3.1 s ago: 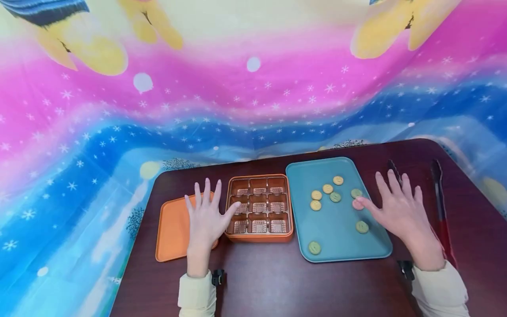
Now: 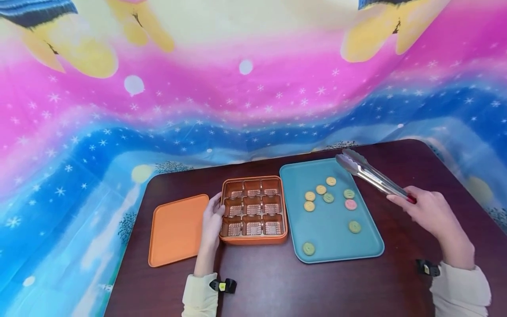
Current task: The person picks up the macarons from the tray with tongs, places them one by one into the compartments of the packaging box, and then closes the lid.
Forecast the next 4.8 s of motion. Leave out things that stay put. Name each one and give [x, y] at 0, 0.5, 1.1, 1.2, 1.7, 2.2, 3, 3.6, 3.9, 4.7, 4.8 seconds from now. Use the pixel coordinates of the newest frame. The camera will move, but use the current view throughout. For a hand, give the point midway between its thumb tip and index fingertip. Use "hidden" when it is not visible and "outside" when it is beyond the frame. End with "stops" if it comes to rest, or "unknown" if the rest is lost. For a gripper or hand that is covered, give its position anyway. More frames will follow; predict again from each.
metal tongs with red handle: [394, 188] [403, 199] [401, 201] [401, 201] [397, 202] [394, 201] [383, 192] [354, 189] [321, 194] [317, 197] [316, 197]
yellow macaron: [331, 180] [331, 180] [331, 180] [331, 180] [331, 180] [334, 180] [330, 171] [299, 171] [273, 179] [273, 184] [272, 184]
right hand: [399, 198] [399, 206] [399, 209] [399, 209] [395, 212] [390, 208] [385, 199] [354, 197] [324, 199] [320, 204] [321, 204]

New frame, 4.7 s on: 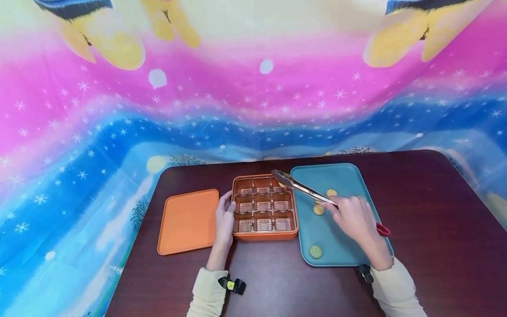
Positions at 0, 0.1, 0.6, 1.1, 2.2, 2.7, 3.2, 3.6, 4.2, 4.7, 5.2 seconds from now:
metal tongs with red handle: [327, 201] [327, 201] [327, 201] [324, 204] [352, 191] [362, 195] [376, 199] [389, 209] stops
right hand: [330, 208] [330, 208] [330, 209] [326, 212] [355, 203] [363, 204] [378, 214] [386, 217] stops

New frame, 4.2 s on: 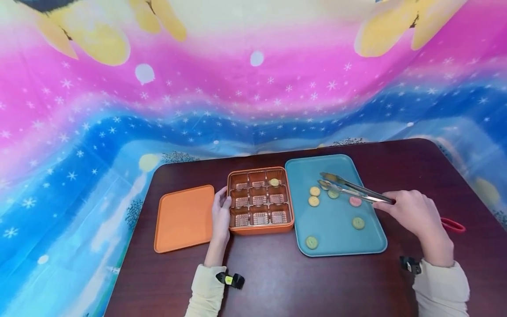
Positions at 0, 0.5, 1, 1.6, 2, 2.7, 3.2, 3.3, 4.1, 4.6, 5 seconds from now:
metal tongs with red handle: [383, 199] [381, 199] [380, 199] [381, 198] [384, 197] [382, 195] [381, 196] [380, 195] [375, 195] [367, 196] [360, 197]
yellow macaron: [326, 186] [325, 184] [326, 183] [328, 180] [330, 178] [328, 175] [327, 176] [327, 175] [321, 173] [310, 173] [303, 176]
right hand: [381, 205] [379, 206] [378, 206] [379, 205] [381, 203] [379, 204] [379, 205] [379, 205] [371, 202] [362, 205] [359, 206]

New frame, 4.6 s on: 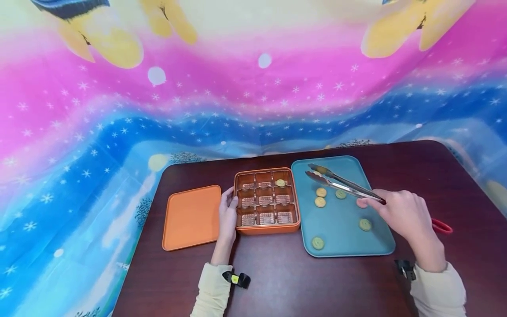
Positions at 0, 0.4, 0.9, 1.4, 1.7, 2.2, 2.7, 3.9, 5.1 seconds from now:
metal tongs with red handle: [374, 196] [367, 198] [350, 202] [344, 204] [343, 205] [341, 206] [342, 206] [342, 206] [355, 200]
yellow macaron: [317, 173] [309, 176] [295, 183] [289, 189] [287, 191] [286, 192] [286, 192] [287, 192] [281, 199]
right hand: [369, 206] [366, 206] [353, 211] [345, 214] [342, 213] [341, 214] [339, 215] [339, 213] [360, 209]

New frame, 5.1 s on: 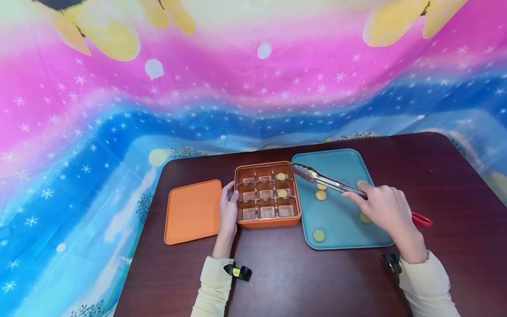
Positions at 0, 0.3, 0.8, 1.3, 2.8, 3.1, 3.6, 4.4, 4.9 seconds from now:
metal tongs with red handle: [356, 192] [357, 190] [358, 191] [364, 190] [410, 199] [412, 200] [412, 200] [412, 197] [410, 196]
green macaron: [342, 186] [342, 186] [342, 186] [342, 186] [342, 186] [342, 186] [342, 184] [344, 179] [341, 175]
right hand: [361, 201] [361, 201] [361, 201] [368, 202] [407, 203] [409, 205] [409, 205] [407, 202] [403, 197]

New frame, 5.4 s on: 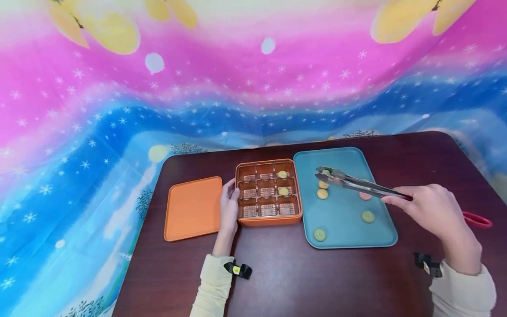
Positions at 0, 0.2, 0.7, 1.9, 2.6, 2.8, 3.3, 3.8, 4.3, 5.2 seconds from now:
metal tongs with red handle: [397, 195] [390, 195] [382, 197] [354, 208] [353, 208] [353, 208] [356, 200] [373, 186] [376, 188] [383, 183]
green macaron: [326, 173] [319, 175] [311, 180] [289, 200] [288, 200] [288, 201] [289, 208] stops
right hand: [389, 196] [385, 198] [375, 200] [352, 218] [350, 217] [351, 218] [352, 205] [371, 195] [375, 197] [387, 196]

